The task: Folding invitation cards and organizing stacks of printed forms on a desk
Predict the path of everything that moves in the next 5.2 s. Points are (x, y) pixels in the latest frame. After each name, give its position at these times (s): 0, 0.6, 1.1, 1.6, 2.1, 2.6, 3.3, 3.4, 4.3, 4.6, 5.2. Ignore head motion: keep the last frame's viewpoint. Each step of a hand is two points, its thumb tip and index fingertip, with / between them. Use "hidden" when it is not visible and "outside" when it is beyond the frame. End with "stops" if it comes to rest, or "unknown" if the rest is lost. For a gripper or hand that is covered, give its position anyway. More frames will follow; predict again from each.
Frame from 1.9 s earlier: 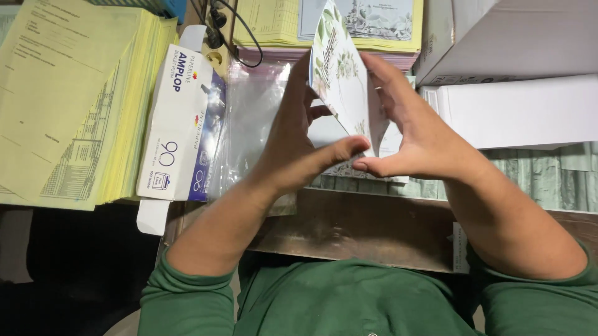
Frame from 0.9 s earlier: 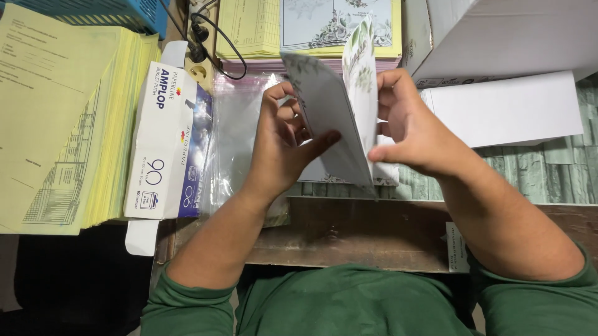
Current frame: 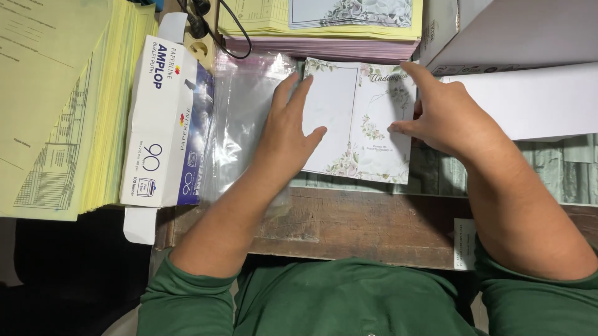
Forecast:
left hand: (322, 129)/(309, 80) (349, 183)/(355, 140) (349, 181)/(355, 139) (346, 181)/(354, 140) (346, 180)/(354, 138) (348, 179)/(354, 139) (350, 183)/(353, 143) (351, 182)/(354, 142) (351, 181)/(355, 139) (351, 179)/(352, 144) (349, 181)/(350, 162)
right hand: (395, 131)/(404, 66) (402, 123)/(402, 97) (362, 116)/(352, 93) (355, 99)/(350, 73) (353, 92)/(351, 68) (347, 100)/(349, 69) (342, 95)/(348, 67) (345, 92)/(350, 66) (353, 96)/(347, 63) (364, 107)/(353, 95) (372, 114)/(353, 96)

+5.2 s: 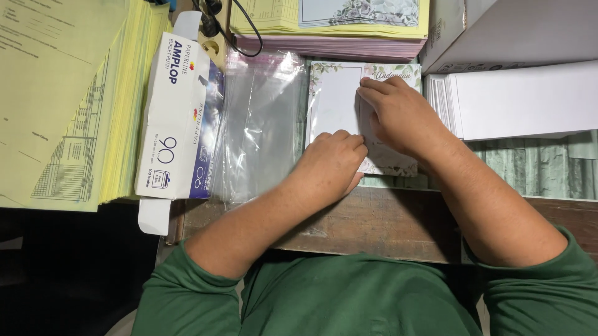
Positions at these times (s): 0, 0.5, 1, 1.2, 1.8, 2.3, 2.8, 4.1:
left hand: (356, 176)/(357, 157) (356, 186)/(361, 151) (356, 174)/(361, 151) (357, 175)/(360, 151) (376, 181)/(368, 144) (381, 179)/(366, 149) stops
right hand: (379, 110)/(360, 93) (403, 183)/(419, 144) (420, 181)/(424, 138) (433, 179)/(430, 139) (439, 178)/(431, 145) (445, 180)/(443, 143) (445, 176)/(442, 142) (451, 179)/(455, 148)

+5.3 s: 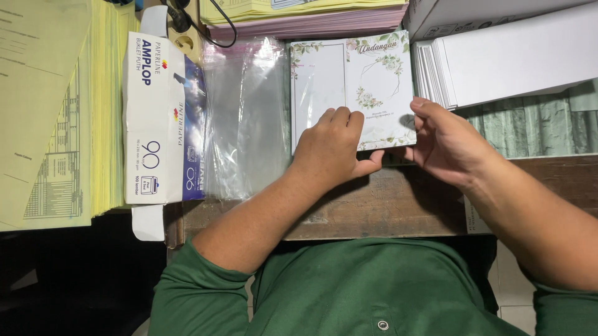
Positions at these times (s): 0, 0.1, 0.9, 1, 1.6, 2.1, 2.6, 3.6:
stack of white floral invitation cards: (351, 94) (350, 96) (402, 36) (412, 25) (404, 38) (405, 83) (391, 91) (385, 81)
pile of clear plastic sleeves: (245, 119) (245, 119) (245, 119) (241, 85) (236, 100) (243, 113) stops
left hand: (380, 152)/(353, 128) (382, 154)/(349, 129) (298, 84)/(272, 47) (280, 93)/(266, 88) (302, 96)/(267, 53) (339, 118)/(332, 103) (331, 115)/(319, 95) (325, 128)/(319, 98)
right hand: (423, 108)/(405, 101) (401, 107)/(392, 95) (435, 95)/(452, 46) (440, 88)/(464, 36) (434, 96)/(451, 52) (427, 112)/(442, 83) (414, 105)/(414, 85) (410, 119)/(407, 95)

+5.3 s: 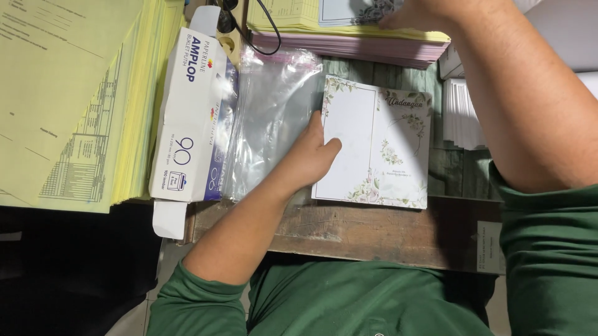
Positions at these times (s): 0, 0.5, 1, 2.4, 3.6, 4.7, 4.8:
stack of white floral invitation cards: (374, 142) (371, 143) (369, 145) (416, 117) stops
batch of bluish floral invitation cards: hidden hidden (363, 5) (410, 131) hidden hidden hidden
left hand: (338, 145)/(328, 115) (335, 146)/(327, 117) (331, 144)/(330, 110) (347, 142)/(344, 124) (359, 133)/(328, 97) (365, 134)/(342, 111) (367, 136)/(343, 110)

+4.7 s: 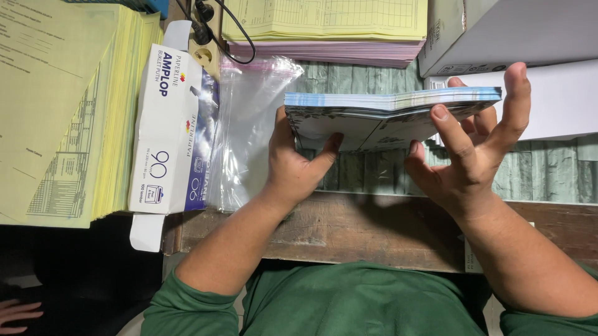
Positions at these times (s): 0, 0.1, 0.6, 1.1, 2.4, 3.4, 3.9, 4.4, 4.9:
stack of white floral invitation cards: (385, 115) (386, 114) (385, 114) (387, 112) (378, 126) (390, 115) (389, 108) (387, 113) (385, 125)
left hand: (338, 137)/(313, 115) (340, 138)/(313, 114) (338, 137)/(311, 108) (336, 130)/(318, 119) (328, 139)/(305, 121) (334, 140)/(327, 122) (332, 139)/(331, 113) (332, 141)/(326, 120) (333, 142)/(311, 127)
right hand: (433, 135)/(434, 112) (430, 133)/(436, 110) (422, 138)/(434, 112) (394, 135)/(406, 118) (402, 146)/(448, 114) (412, 141)/(425, 119) (400, 154)/(410, 121) (408, 152)/(416, 124) (396, 155)/(429, 128)

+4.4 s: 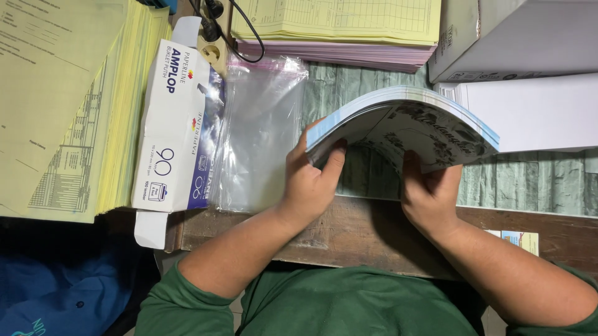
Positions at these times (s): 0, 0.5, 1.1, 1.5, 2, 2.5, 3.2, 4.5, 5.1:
stack of white floral invitation cards: (397, 119) (395, 131) (395, 131) (388, 131) (390, 132) (375, 135) (372, 136) (366, 127) (367, 126)
batch of bluish floral invitation cards: hidden hidden hidden hidden hidden (375, 135) (372, 136) (366, 127) (367, 126)
left hand: (340, 145)/(335, 125) (341, 147)/(320, 131) (340, 145)/(324, 134) (339, 146)/(322, 133) (333, 151)/(325, 132) (336, 153)/(321, 123) (324, 147)/(327, 112) (330, 145)/(301, 112) (322, 145)/(303, 110)
right hand: (415, 159)/(425, 132) (403, 161)/(438, 136) (397, 151)/(428, 127) (401, 150)/(427, 125) (399, 153)/(414, 134) (403, 160)/(416, 130) (399, 162)/(410, 123) stops

